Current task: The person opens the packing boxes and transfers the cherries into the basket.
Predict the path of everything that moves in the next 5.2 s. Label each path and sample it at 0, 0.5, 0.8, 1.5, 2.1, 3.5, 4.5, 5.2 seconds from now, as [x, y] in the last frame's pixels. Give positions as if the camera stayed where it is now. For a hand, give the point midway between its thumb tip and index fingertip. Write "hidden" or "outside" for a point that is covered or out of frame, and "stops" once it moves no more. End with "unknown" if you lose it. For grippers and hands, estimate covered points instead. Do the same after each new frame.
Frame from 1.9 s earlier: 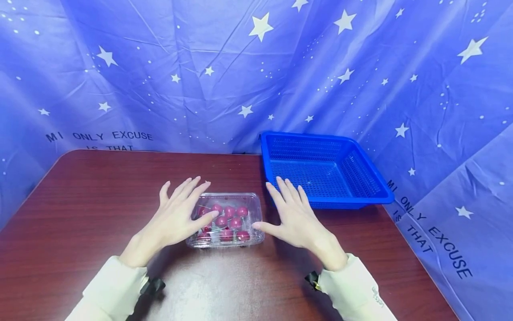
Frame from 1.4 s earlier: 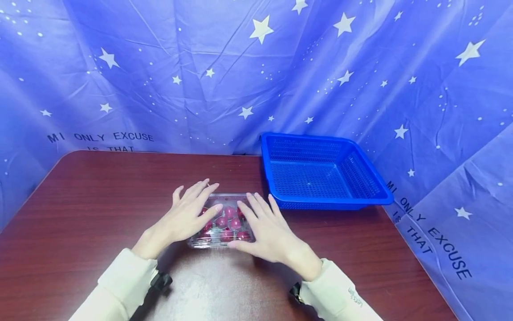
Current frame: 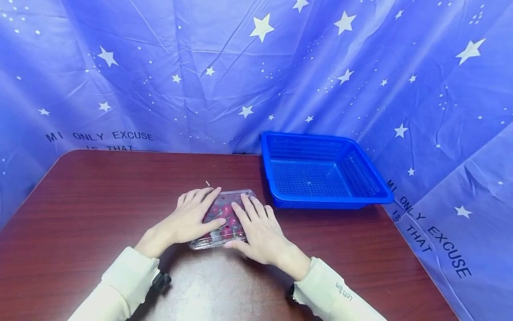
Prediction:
left hand: [229, 204] [225, 219] [220, 229] [217, 230] [222, 230] [226, 231] [236, 234] [239, 234]
right hand: [236, 223] [236, 223] [240, 223] [243, 219] [247, 214] [246, 208] [234, 202] [236, 200]

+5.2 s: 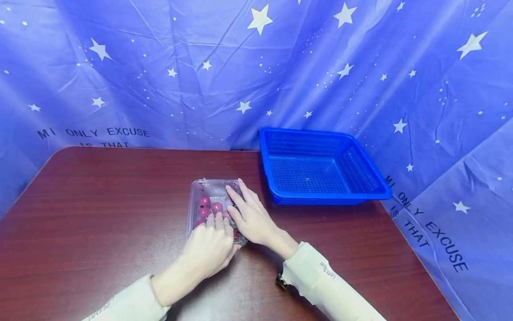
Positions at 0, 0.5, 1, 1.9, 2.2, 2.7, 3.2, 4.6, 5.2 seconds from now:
right hand: [234, 197] [236, 197] [249, 196] [248, 217] [249, 219] [252, 222] [252, 225] stops

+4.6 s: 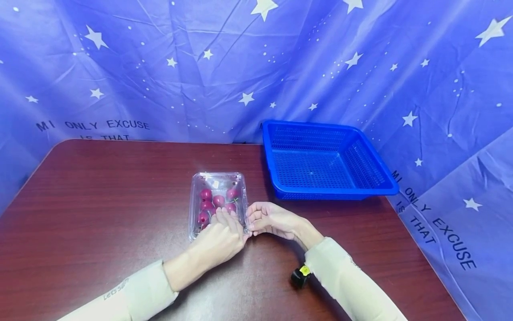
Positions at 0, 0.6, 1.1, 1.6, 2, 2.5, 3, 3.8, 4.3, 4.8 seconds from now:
left hand: [247, 222] [247, 222] [244, 223] [236, 217] [237, 218] [233, 215] [227, 209] [203, 198] [176, 198] [162, 208]

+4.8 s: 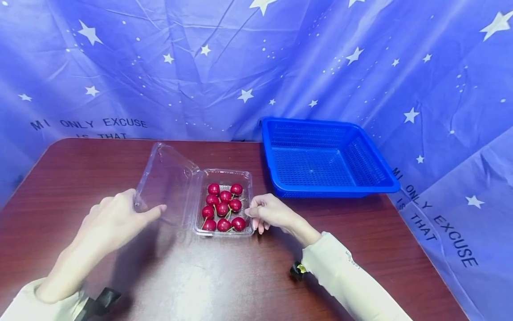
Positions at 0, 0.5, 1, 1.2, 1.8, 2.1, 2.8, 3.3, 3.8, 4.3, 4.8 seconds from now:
clear plastic clamshell cherry box: [208, 202] [204, 203] [202, 203] [202, 203] stops
left hand: [160, 208] [150, 209] [151, 207] [154, 204] [155, 208] [156, 210] [155, 213] [163, 200] [191, 205] [203, 208] [204, 207]

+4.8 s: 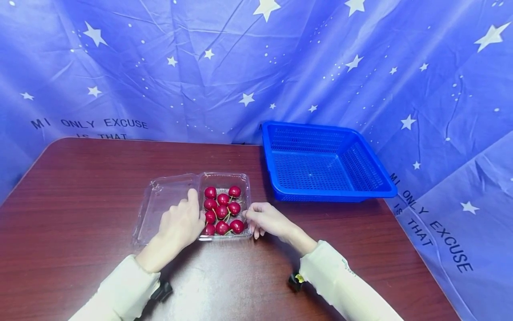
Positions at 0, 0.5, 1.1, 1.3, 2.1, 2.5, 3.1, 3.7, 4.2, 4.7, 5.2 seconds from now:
red cherry with stem: [222, 212] [222, 212] [222, 212] [222, 212] [222, 212] [222, 212] [220, 212] [220, 214] [218, 212] [220, 209] [229, 192]
right hand: [253, 220] [253, 219] [255, 212] [251, 207] [236, 199] [229, 199] [228, 211] [226, 216] [223, 214] [225, 211] [233, 194]

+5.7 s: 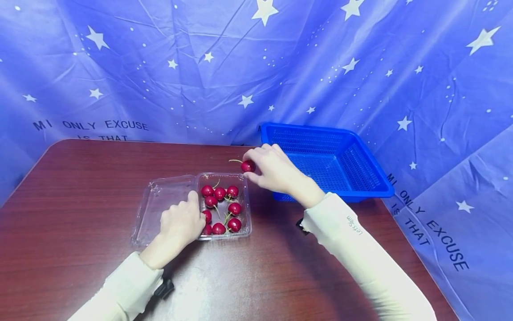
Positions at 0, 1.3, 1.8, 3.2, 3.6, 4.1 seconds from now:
red cherry with stem: [248, 167] [311, 147] [318, 161] hidden hidden hidden
right hand: [251, 169] [315, 148] [323, 162] [323, 175] [324, 170] [324, 157]

